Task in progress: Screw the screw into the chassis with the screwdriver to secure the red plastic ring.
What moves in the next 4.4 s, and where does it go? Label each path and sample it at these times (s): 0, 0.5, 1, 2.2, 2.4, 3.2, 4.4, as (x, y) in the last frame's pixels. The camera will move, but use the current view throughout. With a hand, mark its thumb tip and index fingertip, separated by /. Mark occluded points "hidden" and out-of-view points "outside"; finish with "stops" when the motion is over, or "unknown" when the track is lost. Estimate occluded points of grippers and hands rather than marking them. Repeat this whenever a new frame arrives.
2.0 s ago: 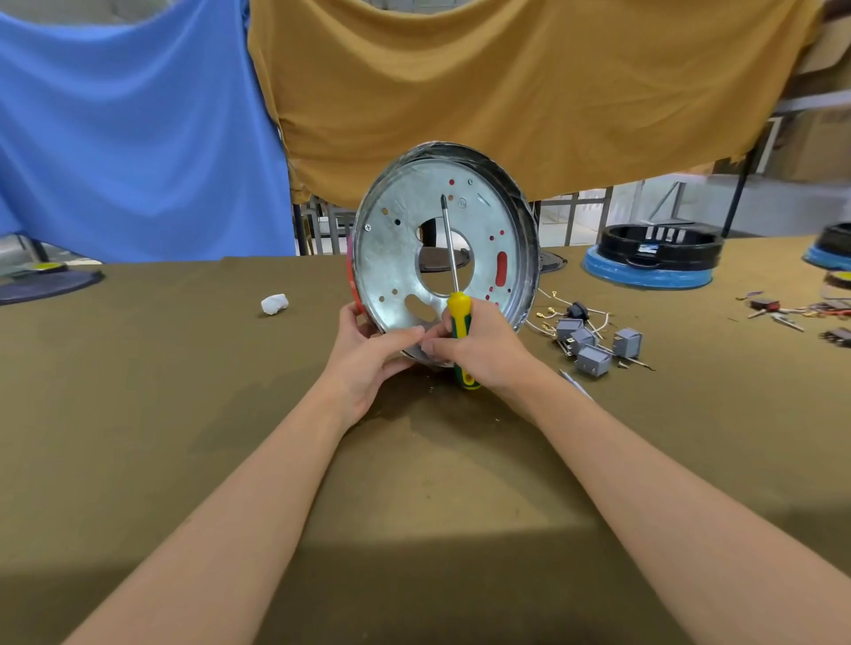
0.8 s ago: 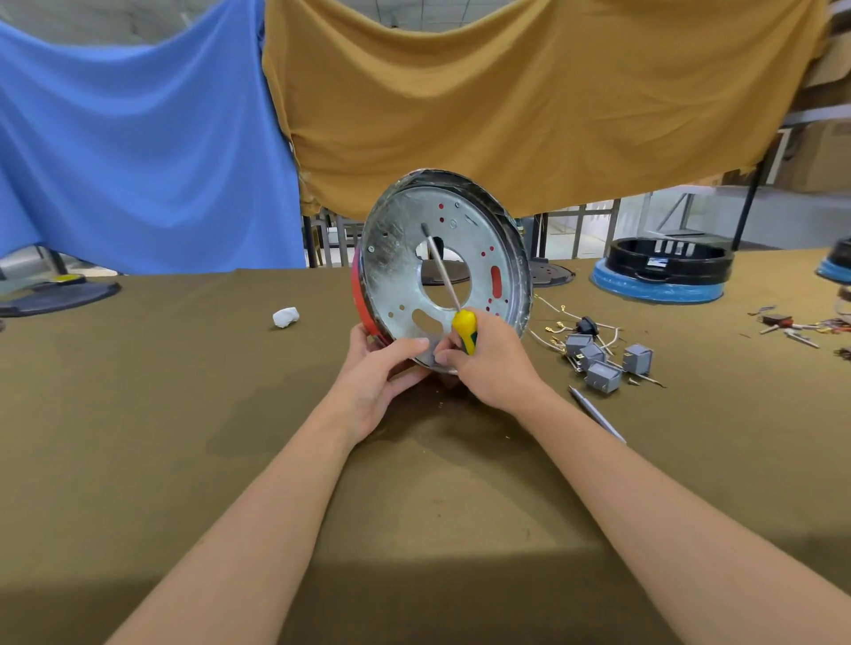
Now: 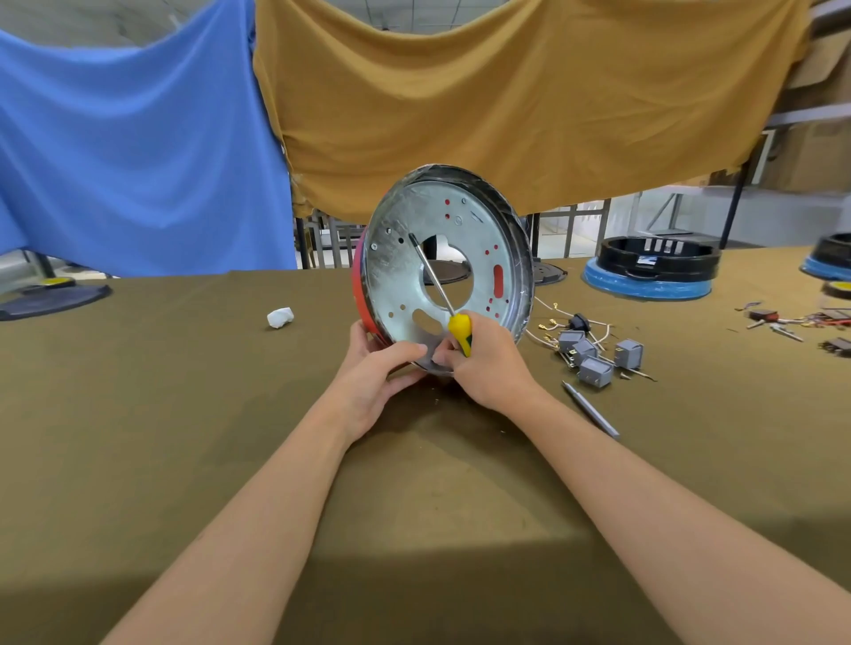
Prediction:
round metal chassis with red plastic ring: (444, 269) (449, 269) (452, 270) (450, 272) (444, 273) (410, 271) (310, 243)
yellow and green screwdriver: (459, 324) (464, 321) (461, 325) (452, 330) (453, 328) (467, 313) (427, 362)
left hand: (423, 352)/(398, 318) (425, 360)/(402, 318) (414, 361)/(401, 315) (422, 368)/(388, 313) (420, 359)/(381, 315) (387, 350)/(357, 326) (328, 330)/(280, 323)
right hand: (439, 353)/(443, 348) (437, 354)/(447, 343) (432, 354)/(448, 345) (427, 358)/(442, 353) (425, 357)/(444, 351) (435, 323)/(453, 324) (418, 363)/(415, 353)

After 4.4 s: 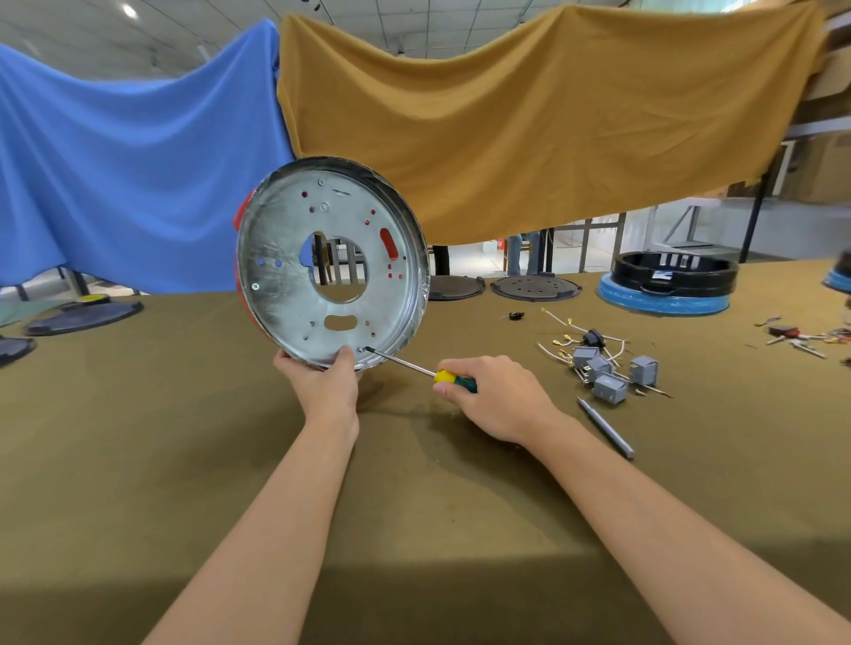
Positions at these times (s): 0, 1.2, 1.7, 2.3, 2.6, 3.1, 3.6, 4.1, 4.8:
round metal chassis with red plastic ring: (332, 263) (375, 274) (360, 273) (367, 278) (381, 282) (370, 288) stops
left hand: (348, 346)/(303, 339) (353, 351)/(313, 324) (351, 350)/(311, 331) (355, 352)/(312, 331) (378, 360)/(328, 332) (368, 351)/(323, 339) (346, 342)/(317, 343) (348, 343)/(318, 343) (349, 342)/(320, 336)
right hand: (434, 378)/(432, 369) (448, 385)/(440, 360) (446, 384)/(445, 388) (440, 386)/(440, 374) (432, 385)/(443, 378) (440, 385)/(448, 375) (443, 389)/(445, 374) (449, 389)/(449, 377) (445, 389)/(440, 362)

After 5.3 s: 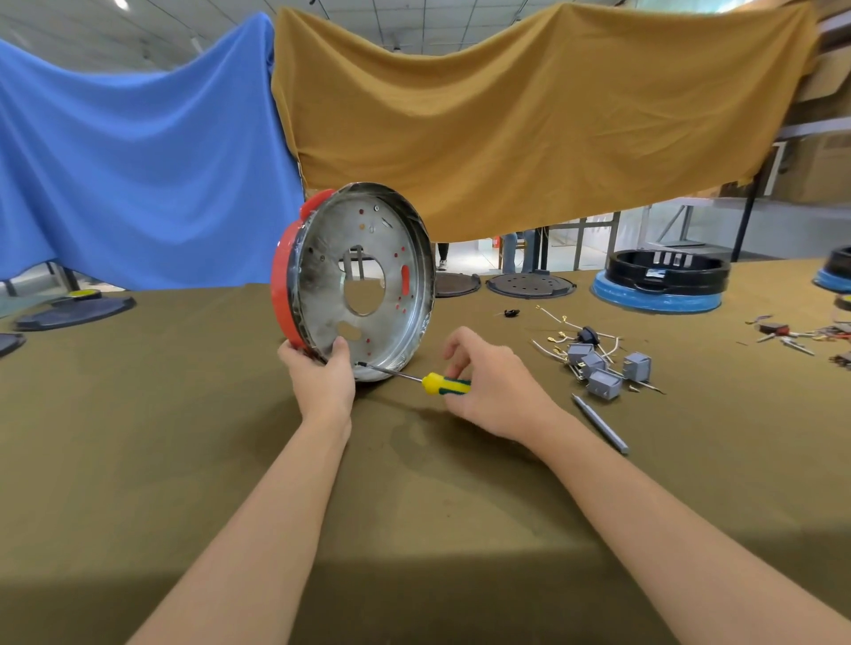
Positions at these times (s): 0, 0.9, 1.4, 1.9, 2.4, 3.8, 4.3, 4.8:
round metal chassis with red plastic ring: (354, 281) (348, 282) (338, 282) (335, 281) (340, 281) (339, 282) (328, 283) (319, 281)
yellow and green screwdriver: (432, 383) (430, 358) (424, 362) (425, 358) (425, 358) (424, 362) stops
left hand: (340, 339)/(311, 336) (335, 340)/(307, 338) (329, 341)/(299, 342) (330, 342)/(299, 342) (332, 345)/(304, 341) (328, 351)/(297, 342) (324, 352)/(292, 348) (322, 353)/(291, 349)
right hand: (447, 398)/(446, 360) (456, 355)/(469, 343) (458, 364)/(461, 347) (460, 355)/(467, 339) (457, 353)/(466, 340) (458, 343)/(470, 356) (450, 351)/(462, 351) (441, 365)/(454, 355)

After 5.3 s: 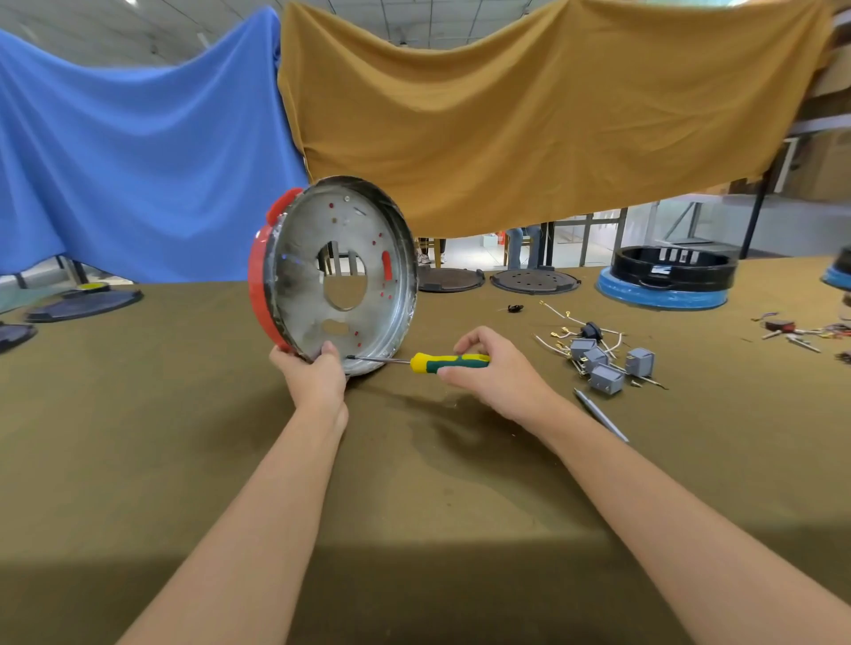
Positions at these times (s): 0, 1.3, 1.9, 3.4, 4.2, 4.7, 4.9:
round metal chassis with red plastic ring: (335, 275) (356, 267) (334, 255) (373, 270) (419, 291) stops
yellow and green screwdriver: (419, 362) (423, 371) (424, 366) (489, 302) (526, 320) (617, 326) (629, 354)
left hand: (328, 345)/(298, 337) (339, 338)/(310, 325) (336, 335)/(308, 324) (338, 324)/(328, 319) (371, 337)/(361, 315) (365, 342)/(358, 323) (374, 340)/(364, 319)
right hand: (439, 365)/(454, 355) (438, 369)/(444, 388) (428, 368)/(444, 375) (477, 314)/(480, 334) (491, 330)/(494, 340) (618, 355)/(624, 353) (637, 378)/(642, 381)

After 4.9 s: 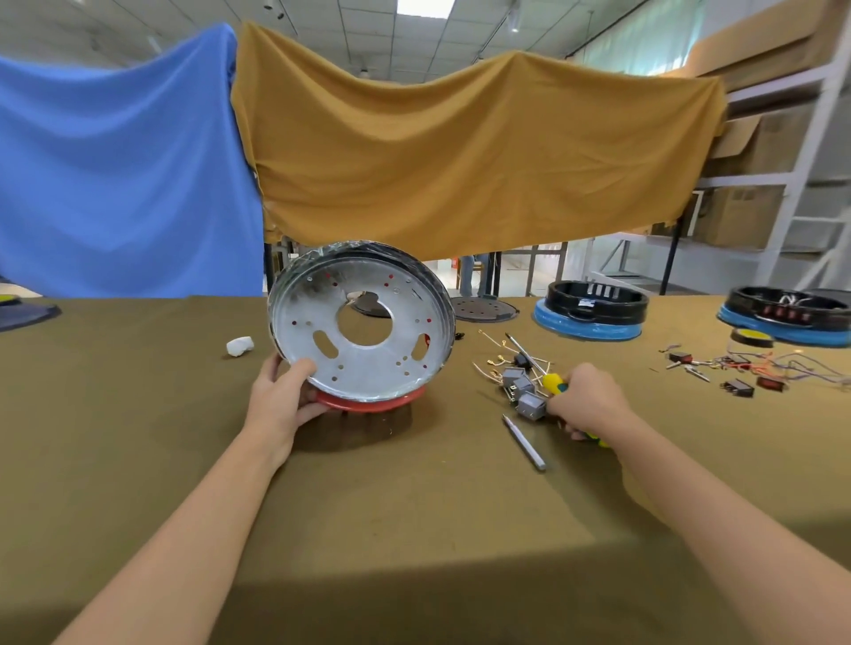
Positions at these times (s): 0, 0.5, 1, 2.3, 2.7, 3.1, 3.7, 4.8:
round metal chassis with red plastic ring: (362, 326) (382, 321) (387, 324) (415, 319) (418, 322) (419, 322) (410, 322) (376, 334)
yellow and green screwdriver: (552, 383) (556, 386) (508, 340) (456, 381) (453, 384) (457, 376) (442, 390) (447, 378)
left hand: (313, 367)/(304, 346) (333, 368)/(310, 329) (321, 350)/(307, 333) (359, 360)/(333, 317) (366, 362)/(333, 313) (367, 363)/(330, 311) (347, 347)/(335, 322) (384, 385)/(391, 362)
right hand: (559, 405)/(562, 407) (557, 407)/(563, 403) (478, 358)/(479, 364) (440, 396)/(445, 389) (439, 402)/(438, 397) (438, 396)/(448, 394) (432, 398)/(447, 406) (420, 378)/(424, 377)

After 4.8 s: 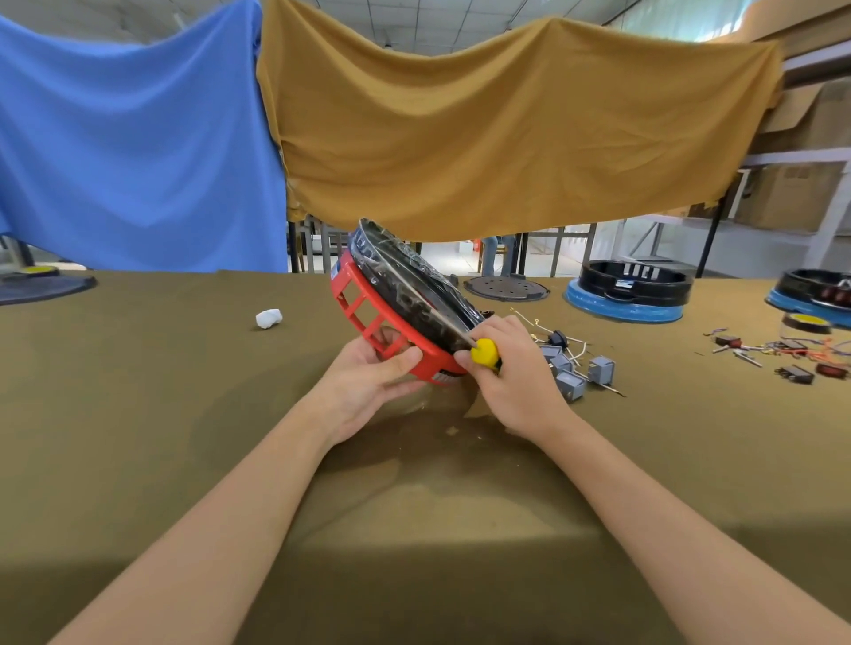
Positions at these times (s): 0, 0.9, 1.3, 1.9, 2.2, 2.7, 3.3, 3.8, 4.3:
round metal chassis with red plastic ring: (410, 305) (439, 291) (459, 298) (479, 301) (476, 300) (455, 295) (344, 259) (359, 256) (363, 256)
yellow and green screwdriver: (484, 352) (454, 396) (447, 408) (455, 371) (459, 374) (463, 365) (456, 361) (462, 366) (464, 367)
left hand: (419, 358)/(424, 334) (408, 364)/(408, 317) (408, 363)/(379, 326) (437, 360)/(407, 319) (437, 357)/(403, 320) (411, 355)/(388, 335) (342, 334)/(313, 333) (347, 326)/(313, 322) (348, 328)/(315, 321)
right hand: (455, 352)/(459, 351) (452, 392)/(433, 368) (426, 408)/(411, 375) (430, 378)/(451, 382) (431, 375)/(456, 380) (432, 368)/(466, 380) (451, 371)/(455, 344) (461, 375)/(459, 351) (460, 379)/(461, 354)

